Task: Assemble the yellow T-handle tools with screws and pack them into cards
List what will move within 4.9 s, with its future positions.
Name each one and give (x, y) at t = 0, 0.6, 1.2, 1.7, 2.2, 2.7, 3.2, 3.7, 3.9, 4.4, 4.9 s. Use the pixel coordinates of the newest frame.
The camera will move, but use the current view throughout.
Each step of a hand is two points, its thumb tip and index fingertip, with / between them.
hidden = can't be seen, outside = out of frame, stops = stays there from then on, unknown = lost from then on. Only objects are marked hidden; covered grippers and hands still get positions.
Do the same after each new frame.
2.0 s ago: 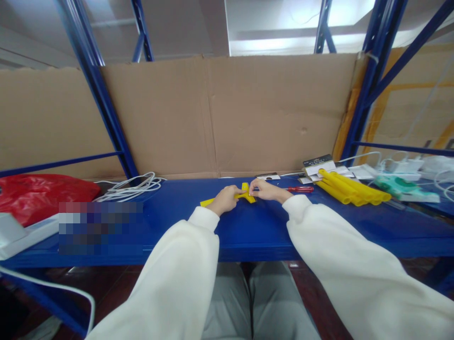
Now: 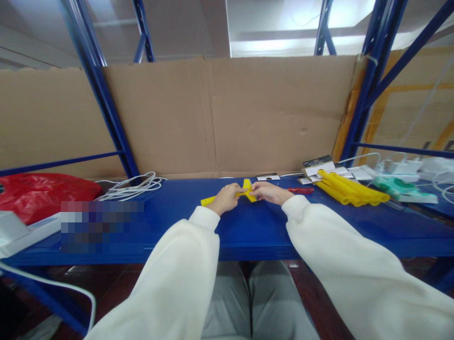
yellow T-handle tool: (243, 194) (240, 192) (240, 190) (252, 180) (251, 180) (239, 190) (244, 197) stops
left hand: (237, 195)/(247, 190) (233, 196)/(242, 190) (233, 193)/(244, 189) (241, 191)/(256, 180) (237, 190)/(251, 169) (235, 196)/(240, 187) (242, 194)/(245, 190) (248, 191)/(247, 191) (247, 191)/(246, 191) (245, 189)/(245, 190) (243, 189)/(243, 192)
right hand: (249, 195)/(252, 189) (247, 194)/(247, 196) (248, 193)/(248, 194) (260, 178)/(250, 175) unknown

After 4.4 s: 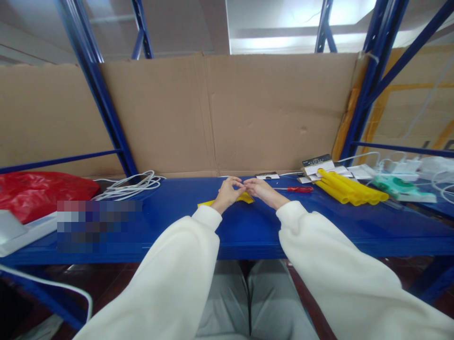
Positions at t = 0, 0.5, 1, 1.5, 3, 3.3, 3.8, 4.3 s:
small silver screw: hidden (244, 188) (249, 190) hidden (265, 211) (264, 210) hidden hidden
left hand: (245, 188)/(244, 189) (242, 188)/(242, 191) (241, 196)/(241, 189) stops
right hand: (243, 187)/(243, 185) (243, 189)/(246, 192) (250, 190)/(249, 192) (249, 193)/(251, 194) (264, 209)/(267, 208) (262, 210)/(264, 210) (258, 206)/(260, 205) (250, 196)/(252, 198)

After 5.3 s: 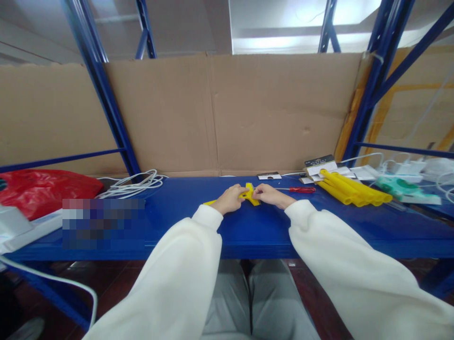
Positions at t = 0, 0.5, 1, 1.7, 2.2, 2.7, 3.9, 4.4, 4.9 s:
yellow T-handle tool: (245, 195) (244, 194) (246, 194) (237, 182) (234, 203) stops
left hand: (242, 198)/(249, 192) (242, 197)/(248, 190) (244, 196)/(252, 191) (243, 182)/(245, 168) (246, 192)/(240, 181) (247, 194)/(243, 184) (248, 195)/(248, 185) stops
right hand: (254, 197)/(253, 199) (253, 196)/(254, 195) (251, 193)/(253, 191) (280, 179)/(275, 179) (282, 184)/(275, 184) (282, 184)/(279, 185) (243, 185)/(250, 185) stops

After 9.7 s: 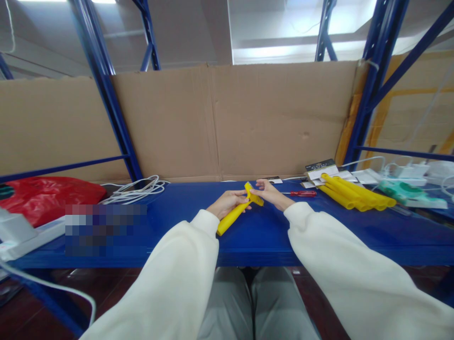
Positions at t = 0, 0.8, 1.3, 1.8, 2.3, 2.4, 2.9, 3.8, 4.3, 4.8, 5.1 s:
yellow T-handle tool: (237, 211) (231, 204) (231, 205) (232, 206) (232, 206) (232, 206) (232, 206) (225, 206) stops
red-handled screwdriver: (292, 194) (289, 193) (284, 189) (281, 188) (281, 189) (281, 190) (281, 188) (275, 193) stops
left hand: (250, 201)/(253, 191) (240, 194)/(235, 184) (242, 194)/(236, 185) (241, 197)/(238, 186) (244, 196)/(238, 186) (244, 196)/(238, 186) (242, 197)/(238, 186) (233, 196)/(234, 185) stops
right hand: (248, 189)/(252, 182) (287, 195)/(291, 194) (284, 192)/(284, 192) (281, 191)/(281, 191) (282, 192)/(283, 191) (282, 192)/(283, 191) (281, 191)/(281, 191) (277, 192)/(275, 192) stops

